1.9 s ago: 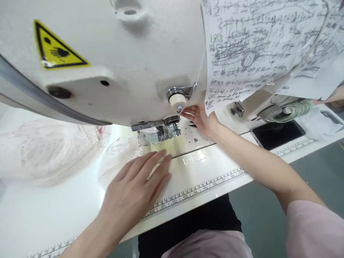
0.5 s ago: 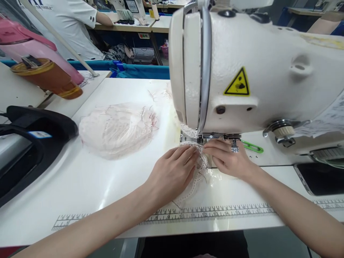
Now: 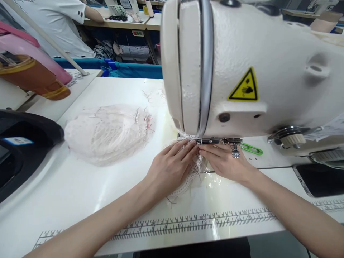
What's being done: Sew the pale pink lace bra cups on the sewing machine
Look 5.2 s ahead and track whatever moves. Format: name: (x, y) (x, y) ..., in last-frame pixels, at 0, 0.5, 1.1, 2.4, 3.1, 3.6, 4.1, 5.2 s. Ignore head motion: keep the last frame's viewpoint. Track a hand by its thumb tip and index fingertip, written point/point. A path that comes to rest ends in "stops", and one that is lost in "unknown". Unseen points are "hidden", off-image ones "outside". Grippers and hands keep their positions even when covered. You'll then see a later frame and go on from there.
pale pink lace bra cup: (187, 166) (187, 165) (186, 165) (187, 152) (189, 151) (188, 150) (191, 149) (185, 141)
left hand: (194, 160)/(198, 149) (194, 158)/(199, 146) (193, 157)/(201, 146) (187, 156)/(188, 164) (186, 161)/(202, 150) (188, 162)/(202, 149) (190, 160)/(201, 147) (189, 162)/(194, 148)
right hand: (214, 153)/(201, 152) (213, 152)/(202, 150) (213, 152)/(203, 150) (206, 158)/(197, 161) (204, 158)/(198, 163) (206, 156)/(200, 160) (210, 153)/(207, 157) (206, 156)/(196, 157)

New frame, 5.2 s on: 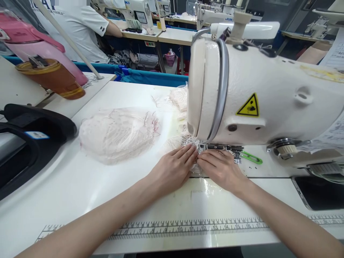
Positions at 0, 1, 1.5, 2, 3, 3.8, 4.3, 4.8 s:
pale pink lace bra cup: (189, 145) (187, 145) (187, 145) (186, 144) (186, 149) (191, 151) stops
left hand: (192, 166)/(198, 153) (197, 166)/(201, 153) (195, 166)/(201, 160) (193, 163)/(197, 160) (194, 166)/(187, 174) (190, 171)/(201, 155) stops
right hand: (208, 161)/(199, 162) (212, 160)/(202, 157) (212, 158)/(201, 155) (209, 160)/(199, 159) (201, 172)/(200, 177) (203, 172)/(197, 177) (200, 174)/(198, 178) (203, 171)/(199, 176)

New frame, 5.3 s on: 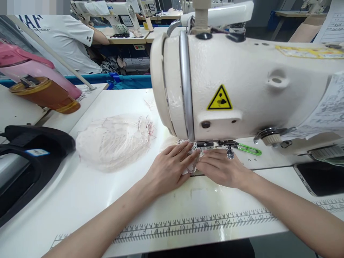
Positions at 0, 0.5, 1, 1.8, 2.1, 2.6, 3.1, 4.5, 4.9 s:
pale pink lace bra cup: (186, 152) (183, 151) (176, 146) (173, 143) (172, 144) (174, 144) (172, 143) (172, 139) (170, 137)
left hand: (189, 167)/(200, 152) (193, 170)/(202, 152) (192, 165)/(195, 158) (188, 158)/(193, 151) (187, 160)/(196, 150) (190, 160)/(197, 150) (190, 158)/(193, 149) (192, 157)/(195, 146) (160, 141)/(160, 139)
right hand: (205, 162)/(201, 168) (205, 158)/(206, 159) (201, 163)/(195, 166) (203, 157)/(196, 159) (204, 154)/(199, 155) (209, 151)/(200, 147) (202, 156)/(200, 150) (206, 154)/(205, 147) (210, 155)/(207, 150)

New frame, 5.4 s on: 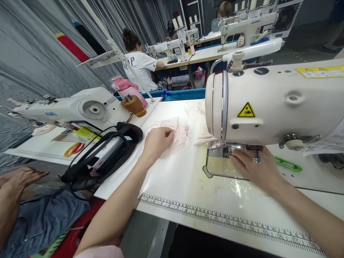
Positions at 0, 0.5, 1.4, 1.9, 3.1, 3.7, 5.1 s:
pale pink lace bra cup: (170, 135) (123, 127) (215, 180) (215, 177) (212, 166) (216, 166) (213, 158)
left hand: (172, 134)/(175, 139) (111, 111)/(110, 112) (228, 169)/(229, 155) (227, 166)/(228, 153) (206, 182)/(213, 182) (218, 168)/(217, 173) (217, 167)/(220, 166)
right hand: (237, 157)/(233, 154) (235, 154)/(236, 155) (238, 156)/(230, 153) (239, 157)/(230, 152) (239, 169)/(229, 171) (232, 172)/(228, 174) (229, 168)/(222, 170)

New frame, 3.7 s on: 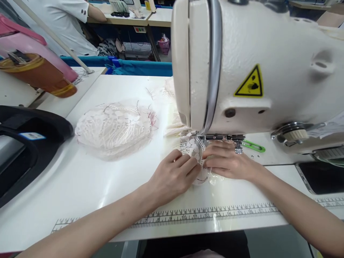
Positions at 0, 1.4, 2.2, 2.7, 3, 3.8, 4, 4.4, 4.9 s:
pale pink lace bra cup: (191, 159) (188, 151) (186, 145) (186, 145) (187, 143) (185, 141) (184, 141) (182, 139) (184, 138)
left hand: (194, 165)/(194, 170) (193, 163)/(196, 161) (186, 156)/(193, 154) (195, 158)/(201, 145) (197, 159)/(203, 146) (194, 157)/(199, 153) (192, 156)/(197, 153) (191, 155)/(197, 150) (195, 158)/(201, 145)
right hand: (209, 166)/(206, 168) (206, 162)/(199, 164) (205, 156)/(198, 160) (210, 151)/(204, 154) (212, 149)/(208, 154) (210, 149)/(200, 151) (203, 153)/(198, 154) (205, 153)/(199, 156) (208, 150)/(202, 151)

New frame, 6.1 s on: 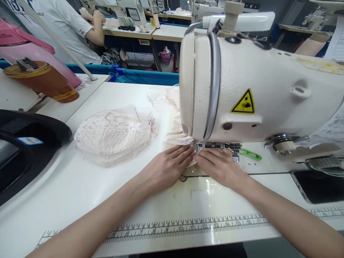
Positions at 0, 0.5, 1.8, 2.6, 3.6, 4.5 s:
pale pink lace bra cup: (114, 135) (114, 135) (114, 135) (114, 135) (107, 136) (197, 195)
left hand: (187, 164)/(196, 155) (187, 161)/(194, 151) (197, 160)/(200, 149) (197, 161)/(197, 150) (146, 136)/(144, 124) (201, 188)/(202, 178)
right hand: (206, 158)/(198, 158) (209, 158)/(199, 159) (210, 150)/(199, 150) (201, 163)/(199, 150) (211, 157)/(205, 152) (215, 160)/(204, 167)

